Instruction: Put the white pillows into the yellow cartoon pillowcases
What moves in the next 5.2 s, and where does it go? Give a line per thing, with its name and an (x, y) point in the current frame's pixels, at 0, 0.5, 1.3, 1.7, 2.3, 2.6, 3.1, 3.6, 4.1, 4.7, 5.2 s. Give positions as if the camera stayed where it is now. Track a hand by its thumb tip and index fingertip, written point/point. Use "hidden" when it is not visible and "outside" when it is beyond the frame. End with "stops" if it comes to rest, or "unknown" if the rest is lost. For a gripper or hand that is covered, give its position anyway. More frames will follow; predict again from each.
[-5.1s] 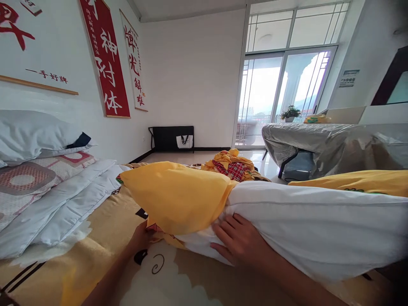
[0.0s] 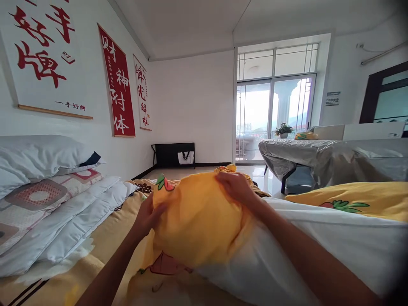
white pillow: (293, 247) (291, 249) (286, 247) (284, 245) (285, 248) (287, 251) (281, 244) (278, 247) (285, 245) (283, 242) (286, 244)
yellow carrot-print pillowcase: (199, 219) (204, 225) (201, 234) (196, 231) (197, 230) (199, 236) (195, 230) stops
left hand: (165, 202)/(169, 194) (183, 220)/(180, 191) (173, 213)/(171, 205) (159, 206)/(162, 205) (160, 202)/(161, 200) (152, 206)/(158, 202) (162, 232)/(155, 208) (164, 213)/(163, 211) (160, 211)/(155, 218) (154, 225)/(167, 212) (164, 213)/(163, 214)
right hand: (219, 171)/(224, 183) (217, 176)/(227, 187) (178, 194)/(186, 203) (180, 189)/(188, 193) (180, 193)/(175, 191) (168, 205)/(171, 209) (167, 189)/(170, 196) (170, 187)/(178, 193) (177, 203)/(181, 195) (180, 202)/(179, 205) (180, 203)/(175, 205)

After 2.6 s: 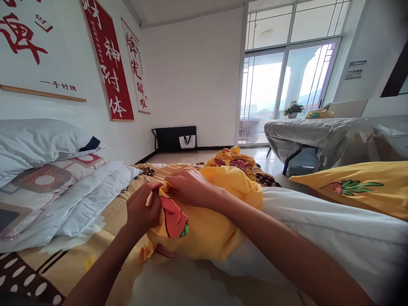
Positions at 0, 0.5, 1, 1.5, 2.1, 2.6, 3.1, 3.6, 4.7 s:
white pillow: (300, 231) (293, 225) (290, 227) (297, 225) (295, 223) (298, 225) (299, 221) (301, 218) (290, 218)
yellow carrot-print pillowcase: (204, 217) (200, 211) (200, 214) (199, 212) (201, 211) (200, 212) (202, 212) (203, 207) (198, 211)
left hand: (155, 189)/(160, 185) (166, 214)/(157, 191) (167, 195)/(167, 194) (163, 194)/(158, 200) (157, 208)/(170, 195) (167, 195)/(166, 196) (161, 178)/(160, 188) (181, 189)/(181, 183) (164, 173)/(161, 174)
right hand: (171, 187)/(174, 191) (169, 172)/(173, 179) (172, 169)/(181, 176) (180, 186)/(184, 178) (184, 184)/(183, 188) (183, 186)/(179, 187) (188, 175)/(199, 185) (206, 164)/(222, 172) (176, 187)/(177, 181)

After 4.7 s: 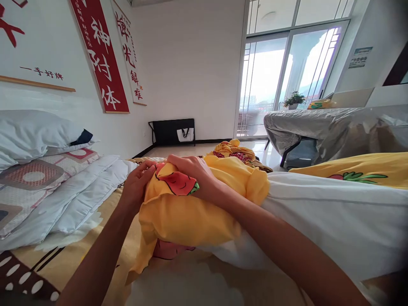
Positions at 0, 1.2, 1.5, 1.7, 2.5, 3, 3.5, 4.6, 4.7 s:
white pillow: (303, 217) (303, 220) (299, 211) (297, 209) (301, 217) (305, 218) (305, 223) (304, 218) (303, 219)
yellow carrot-print pillowcase: (198, 208) (197, 208) (192, 199) (191, 197) (193, 207) (194, 203) (197, 198) (195, 204) (194, 204)
left hand: (159, 168)/(157, 169) (160, 185)/(164, 174) (155, 173)/(160, 167) (161, 186)/(169, 173) (162, 168)/(167, 162) (159, 186)/(159, 182) (157, 183)/(150, 186) (160, 168)/(159, 161) (159, 168)/(158, 164)
right hand: (173, 183)/(174, 176) (168, 170)/(164, 169) (191, 162)/(199, 170) (195, 154)/(206, 164) (167, 171)/(168, 175) (171, 167)/(175, 180) (172, 189)/(168, 192) (164, 167)/(161, 171) (165, 169)/(163, 173)

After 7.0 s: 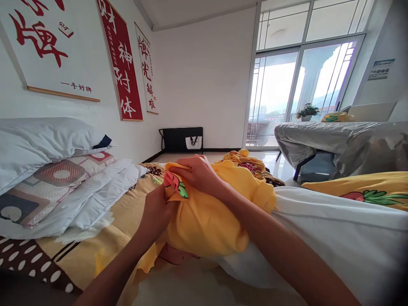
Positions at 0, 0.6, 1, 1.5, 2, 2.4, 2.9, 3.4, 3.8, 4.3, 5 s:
white pillow: (309, 234) (310, 233) (309, 232) (308, 233) (305, 231) (307, 228) (309, 226) (308, 229) (304, 227) (302, 227) (308, 232)
yellow carrot-print pillowcase: (205, 214) (202, 210) (207, 214) (206, 214) (209, 215) (205, 209) (208, 206) (207, 208) (204, 209) (203, 209) (201, 211)
left hand: (175, 196)/(172, 199) (167, 182)/(168, 181) (167, 187)/(162, 201) (172, 201)/(172, 198) (177, 197)/(174, 198) (162, 178)/(163, 182) (172, 182)/(171, 175) (171, 180)/(172, 171) (170, 185)/(171, 182) (172, 194)/(172, 193) (158, 184)/(157, 177)
right hand: (171, 166)/(187, 175) (183, 170)/(206, 172) (175, 191)/(183, 191) (185, 181)/(185, 184) (179, 179)/(180, 187) (185, 169)/(183, 163) (178, 171)/(175, 174) (178, 177)/(179, 182) (180, 175)/(183, 178) (178, 177)/(179, 180) (194, 170)/(195, 176)

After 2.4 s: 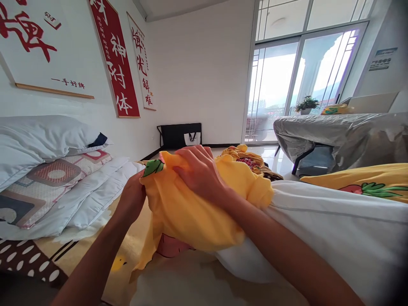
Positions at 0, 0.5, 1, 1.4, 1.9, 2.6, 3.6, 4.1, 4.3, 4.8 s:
yellow carrot-print pillowcase: (201, 207) (204, 203) (203, 205) (200, 207) (199, 207) (196, 209) (201, 210) (194, 207) (193, 204) (197, 209)
left hand: (156, 176)/(156, 180) (166, 180)/(166, 172) (165, 178)/(166, 168) (164, 183)/(166, 179) (166, 192)/(167, 191) (150, 183)/(150, 175) (167, 201)/(152, 174) (159, 170)/(160, 166) (162, 176)/(160, 166) (154, 177)/(162, 175)
right hand: (178, 166)/(177, 160) (172, 169)/(169, 171) (173, 175)/(173, 180) (174, 173)/(178, 176) (172, 175)/(174, 178) (189, 167)/(191, 172) (169, 170)/(173, 177) (176, 156)/(175, 164) (177, 148)/(179, 156) (179, 177)/(186, 174)

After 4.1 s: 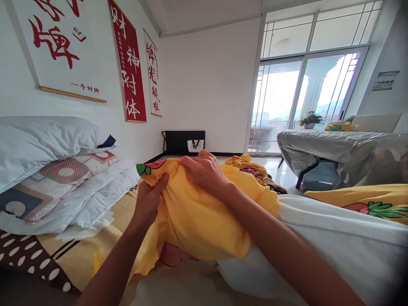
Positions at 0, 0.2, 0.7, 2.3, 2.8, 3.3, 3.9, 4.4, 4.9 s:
white pillow: (309, 241) (307, 239) (306, 241) (277, 244) (254, 259) (233, 231) (226, 219) (222, 215) (223, 209)
yellow carrot-print pillowcase: (201, 212) (200, 209) (204, 214) (172, 179) (162, 193) (155, 188) (164, 183) (159, 186) (162, 202)
left hand: (170, 174)/(170, 171) (173, 180)/(170, 170) (165, 180)/(173, 179) (125, 137)/(124, 132) unknown
right hand: (186, 162)/(184, 170) (188, 155)/(189, 163) (188, 183)/(194, 179) (252, 187)/(265, 186) (228, 205)/(224, 191) (224, 178)/(217, 171) (225, 174)/(222, 174) (213, 179)/(212, 181) (202, 200)/(203, 198)

